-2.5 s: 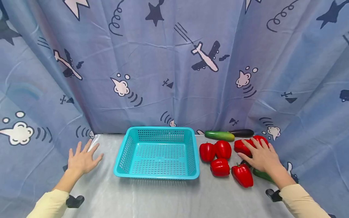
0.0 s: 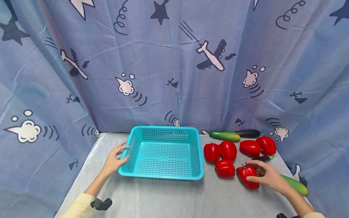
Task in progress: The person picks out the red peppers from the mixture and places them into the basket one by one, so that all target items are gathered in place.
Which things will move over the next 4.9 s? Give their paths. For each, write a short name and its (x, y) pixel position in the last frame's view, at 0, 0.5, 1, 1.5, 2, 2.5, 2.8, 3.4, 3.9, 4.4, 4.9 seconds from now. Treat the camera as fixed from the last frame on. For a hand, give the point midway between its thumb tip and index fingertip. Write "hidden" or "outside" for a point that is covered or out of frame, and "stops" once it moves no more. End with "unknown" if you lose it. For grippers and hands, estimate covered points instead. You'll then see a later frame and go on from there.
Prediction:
red bell pepper: (248, 177) (248, 177) (248, 177) (246, 156) (226, 149) (203, 140) (192, 140) (172, 138) (163, 141) (160, 144) (157, 147)
right hand: (251, 168) (250, 171) (251, 171) (249, 151) (234, 143) (210, 136) (199, 136) (179, 133) (170, 136) (166, 139) (164, 142)

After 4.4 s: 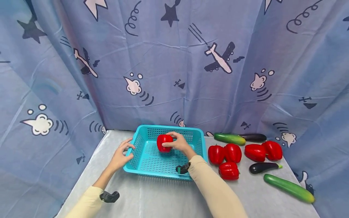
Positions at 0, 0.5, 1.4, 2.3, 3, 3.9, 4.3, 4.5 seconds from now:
right hand: (171, 139) (168, 142) (170, 139) (188, 136) (218, 138) (243, 153) (243, 155) (243, 157)

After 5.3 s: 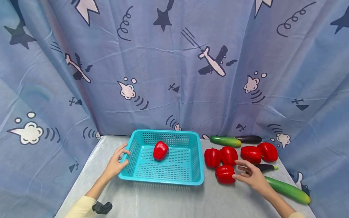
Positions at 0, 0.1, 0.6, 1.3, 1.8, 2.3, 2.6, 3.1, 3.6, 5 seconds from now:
red bell pepper: (225, 174) (225, 174) (225, 174) (226, 174) (226, 174) (225, 174) (228, 166) (227, 158) (223, 153) (200, 147)
right hand: (240, 166) (239, 167) (236, 168) (232, 170) (232, 171) (232, 170) (235, 163) (235, 155) (231, 148) (205, 141)

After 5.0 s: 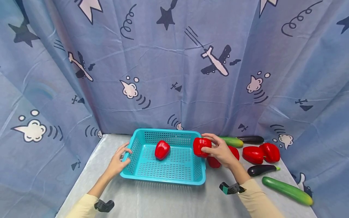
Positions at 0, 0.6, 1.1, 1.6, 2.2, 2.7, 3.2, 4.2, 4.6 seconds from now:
red bell pepper: (202, 147) (191, 142) (178, 143) (175, 143) (177, 144) (178, 146) (177, 148) (177, 150) (174, 149)
right hand: (207, 141) (197, 137) (185, 138) (181, 137) (183, 139) (184, 141) (183, 143) stops

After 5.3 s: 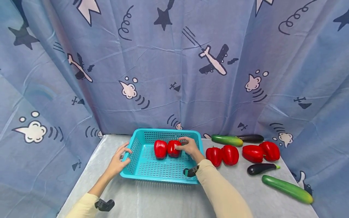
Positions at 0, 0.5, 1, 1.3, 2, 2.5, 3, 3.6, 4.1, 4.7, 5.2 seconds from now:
right hand: (183, 143) (185, 139) (188, 135) (192, 134) (212, 138) (223, 142) (226, 145) (218, 148) (218, 151) (219, 152) (219, 149)

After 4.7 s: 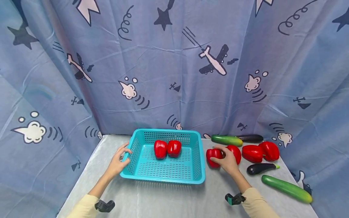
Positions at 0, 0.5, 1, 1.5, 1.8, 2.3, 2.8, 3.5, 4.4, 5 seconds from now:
red bell pepper: (214, 158) (214, 155) (215, 148) (214, 146) (216, 144) (212, 144) (204, 145) (188, 143) (175, 148) (163, 154)
right hand: (219, 152) (219, 149) (222, 143) (224, 139) (226, 137) (222, 138) (213, 139) (198, 137) (184, 142) (170, 148)

